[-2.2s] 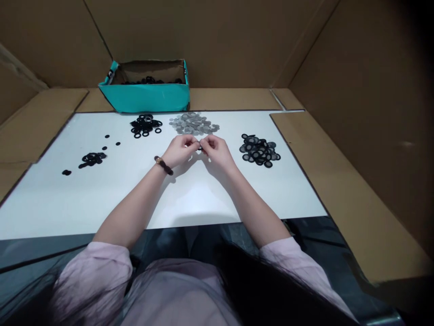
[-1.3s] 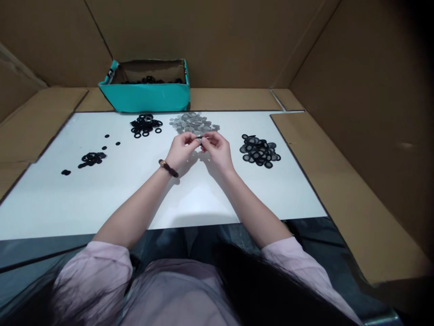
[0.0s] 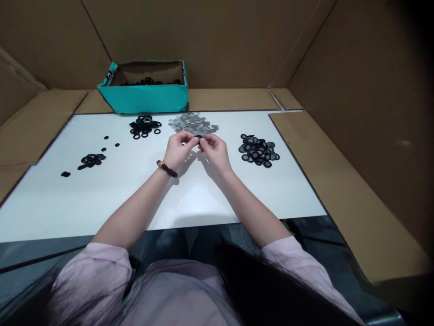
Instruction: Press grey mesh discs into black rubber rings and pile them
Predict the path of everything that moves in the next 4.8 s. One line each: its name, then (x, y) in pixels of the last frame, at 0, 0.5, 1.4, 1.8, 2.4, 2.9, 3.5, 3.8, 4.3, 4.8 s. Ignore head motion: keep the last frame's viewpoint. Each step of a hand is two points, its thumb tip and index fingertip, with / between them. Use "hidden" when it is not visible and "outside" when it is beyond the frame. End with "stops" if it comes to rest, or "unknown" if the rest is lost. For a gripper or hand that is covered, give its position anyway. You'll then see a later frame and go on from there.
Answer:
right hand: (197, 136)/(199, 139) (197, 137)/(201, 144) (197, 136)/(197, 135) (200, 134)/(196, 135) (200, 138)/(202, 143) (200, 139)/(205, 145) (197, 142)/(203, 145) (198, 142)/(202, 146) (199, 143)/(203, 147) (198, 135)/(201, 134)

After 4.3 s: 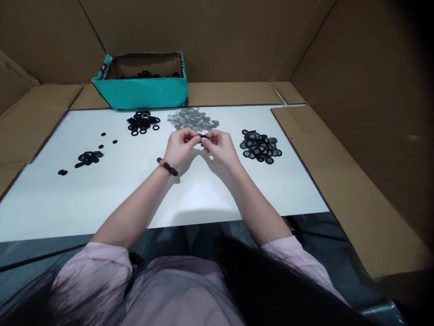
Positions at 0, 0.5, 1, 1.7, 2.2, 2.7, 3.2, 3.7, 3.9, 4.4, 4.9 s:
left hand: (200, 138)/(198, 141) (199, 134)/(196, 138) (196, 136)/(193, 140) (200, 140)/(195, 147) (200, 140)/(196, 144) (200, 138)/(195, 141) (199, 136)/(194, 141) (202, 147)/(200, 150) (199, 142)/(195, 147) (202, 143)/(198, 148) (203, 144)/(199, 149)
right hand: (199, 139)/(204, 143) (198, 131)/(202, 130) (196, 134)/(191, 130) (199, 138)/(197, 136) (197, 133)/(200, 137) (198, 133)/(203, 140) (197, 132)/(199, 132) (202, 141)/(197, 141) (198, 142)/(193, 137) (203, 143)/(196, 139) (204, 141)/(198, 139)

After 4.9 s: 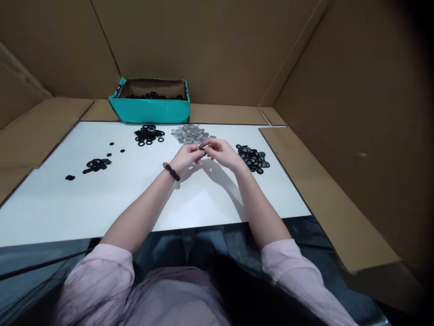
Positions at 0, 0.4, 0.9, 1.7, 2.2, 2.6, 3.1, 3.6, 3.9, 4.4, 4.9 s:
black rubber ring with grey mesh: (203, 150) (208, 161) (268, 164) hidden hidden hidden hidden hidden hidden hidden hidden
black rubber ring: hidden hidden hidden hidden (140, 128) (201, 143) (204, 144) (204, 143) (204, 143) (204, 145) (198, 148)
grey mesh disc: hidden hidden hidden hidden hidden hidden hidden hidden (186, 140) (192, 148) (197, 148)
left hand: (205, 155)/(201, 159) (209, 164)/(207, 166) (159, 135)/(161, 137) (145, 137)/(144, 133) (141, 128)/(141, 123) (197, 141)/(199, 141) (189, 140)/(188, 139) (187, 140)/(186, 135) (184, 139)/(184, 135) (190, 144)/(191, 143) (195, 149)/(196, 144)
right hand: (205, 152)/(200, 150) (209, 159)/(204, 161) (270, 162)/(269, 161) (207, 152)/(207, 154) (201, 152)/(201, 154) (200, 143)/(201, 147) (204, 143)/(206, 146) (204, 143)/(206, 146) (203, 142)/(206, 145) (202, 145)/(205, 148) (195, 148)/(199, 150)

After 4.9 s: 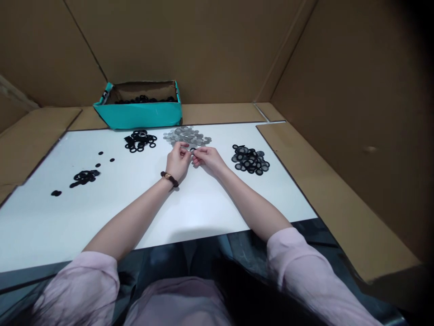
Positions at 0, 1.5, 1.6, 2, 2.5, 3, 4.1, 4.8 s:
black rubber ring: (193, 151) (194, 157) (194, 157) (196, 159) (196, 160) (194, 156) stops
grey mesh disc: (191, 152) (194, 158) (194, 158) (196, 160) (196, 160) (194, 156) stops
left hand: (189, 153)/(190, 148) (192, 155)/(193, 159) (191, 154)/(192, 158) (194, 159)/(192, 163) (195, 160)/(191, 165) (193, 156)/(190, 159) (193, 158)/(191, 161) (195, 158)/(193, 159)
right hand: (189, 152)/(194, 154) (193, 157)/(197, 160) (191, 157)/(196, 160) (192, 155)/(198, 160) (191, 155)/(199, 162) (193, 152)/(198, 160) (192, 152)/(200, 161) (194, 156)/(191, 154)

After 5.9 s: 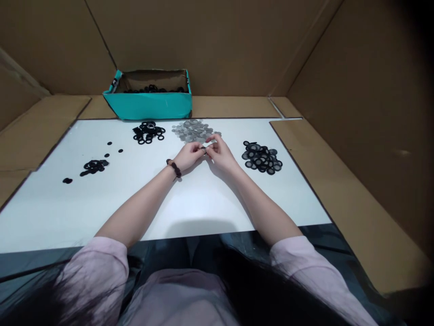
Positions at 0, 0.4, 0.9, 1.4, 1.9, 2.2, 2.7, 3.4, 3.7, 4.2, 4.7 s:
black rubber ring: (203, 149) (204, 152) (204, 152) (204, 149) (245, 147) (263, 157) hidden hidden hidden hidden hidden
grey mesh disc: (203, 149) (204, 152) (204, 152) (204, 149) (245, 147) (263, 157) hidden hidden hidden hidden hidden
black rubber ring: hidden hidden hidden hidden hidden hidden hidden (188, 137) (208, 146) (205, 147) (205, 147)
left hand: (206, 153)/(203, 155) (206, 154)/(204, 156) (206, 154)/(204, 155) (206, 151)/(203, 155) (161, 131)/(164, 132) (141, 136)/(144, 134) (139, 135)/(140, 133) (184, 136)/(188, 135) (184, 138)/(188, 138) (193, 137)/(191, 137) (192, 136)/(191, 136)
right hand: (207, 151)/(202, 147) (206, 153)/(199, 152) (206, 151)/(201, 150) (208, 149)/(203, 147) (246, 145)/(243, 146) (266, 157)/(264, 158) (221, 143)/(219, 146) (201, 149)/(202, 150) (208, 144)/(210, 148) stops

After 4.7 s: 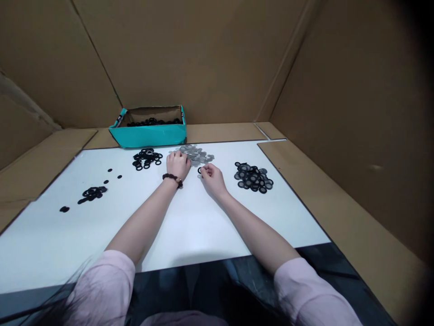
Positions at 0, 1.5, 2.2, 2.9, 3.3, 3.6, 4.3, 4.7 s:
black rubber ring: (200, 170) (201, 175) (201, 177) stops
left hand: (188, 160)/(187, 160) (199, 173)/(199, 178) (199, 175)/(198, 179) (199, 177)/(198, 180) (201, 181)/(199, 184) (200, 181)/(197, 183) stops
right hand: (201, 168)/(202, 172) (204, 173)/(204, 176) (198, 177)/(203, 182) (201, 175)/(205, 182) (199, 176)/(206, 184) (199, 173)/(206, 182) stops

